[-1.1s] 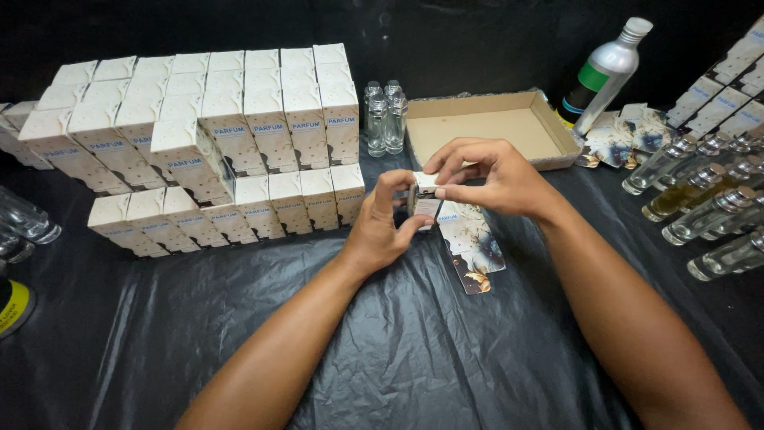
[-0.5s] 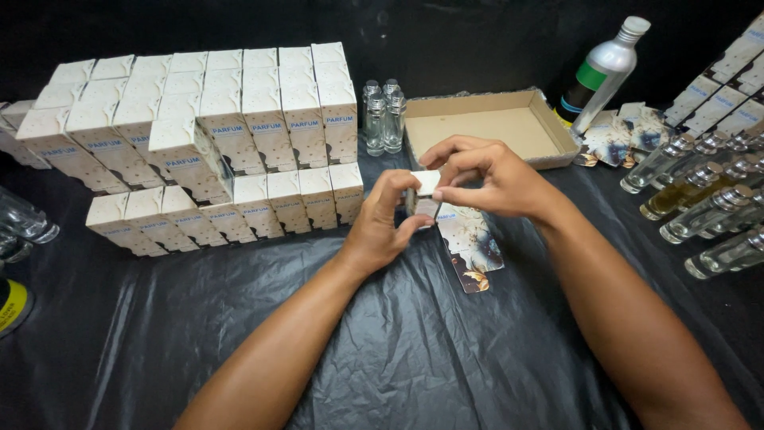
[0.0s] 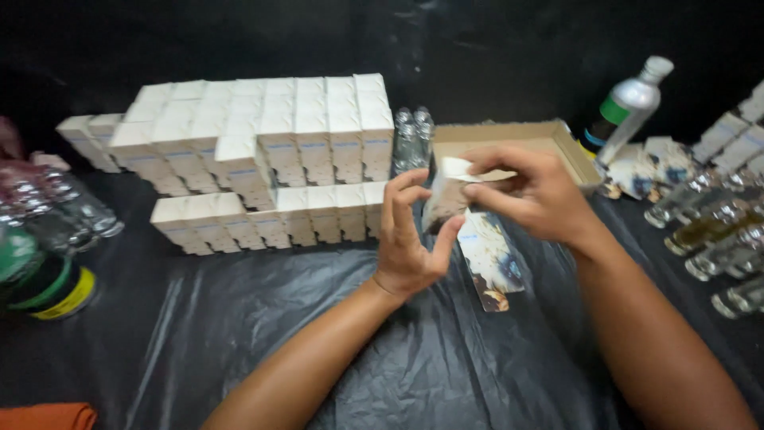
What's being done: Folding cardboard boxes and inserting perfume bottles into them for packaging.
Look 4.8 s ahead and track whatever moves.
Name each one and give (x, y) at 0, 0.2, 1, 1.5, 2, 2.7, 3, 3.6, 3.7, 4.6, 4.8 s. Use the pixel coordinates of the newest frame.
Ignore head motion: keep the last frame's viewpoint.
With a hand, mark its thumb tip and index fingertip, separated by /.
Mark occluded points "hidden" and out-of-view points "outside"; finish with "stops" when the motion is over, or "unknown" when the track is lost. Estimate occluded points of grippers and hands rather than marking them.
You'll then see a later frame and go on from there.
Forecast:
white perfume box: (446, 195) (451, 180) (280, 173) (268, 173) stops
left hand: (462, 216)/(428, 200) (448, 216)/(419, 201) (310, 209)/(242, 202) (269, 205)/(207, 179) (268, 198)/(223, 174) (97, 172)/(81, 150) outside/(75, 95) (32, 99)/(157, 98) (34, 97)/(154, 96) (86, 162)/(172, 151) (62, 156)/(147, 156)
right hand: (468, 189)/(470, 170) (483, 169)/(481, 149) (283, 191)/(282, 131) (275, 186)/(276, 136) (272, 186)/(268, 137) (354, 118)/(374, 103) (440, 80)/(421, 82) (364, 79)/(346, 78) (367, 83)/(348, 80) (402, 134)/(373, 122) (396, 135)/(367, 124)

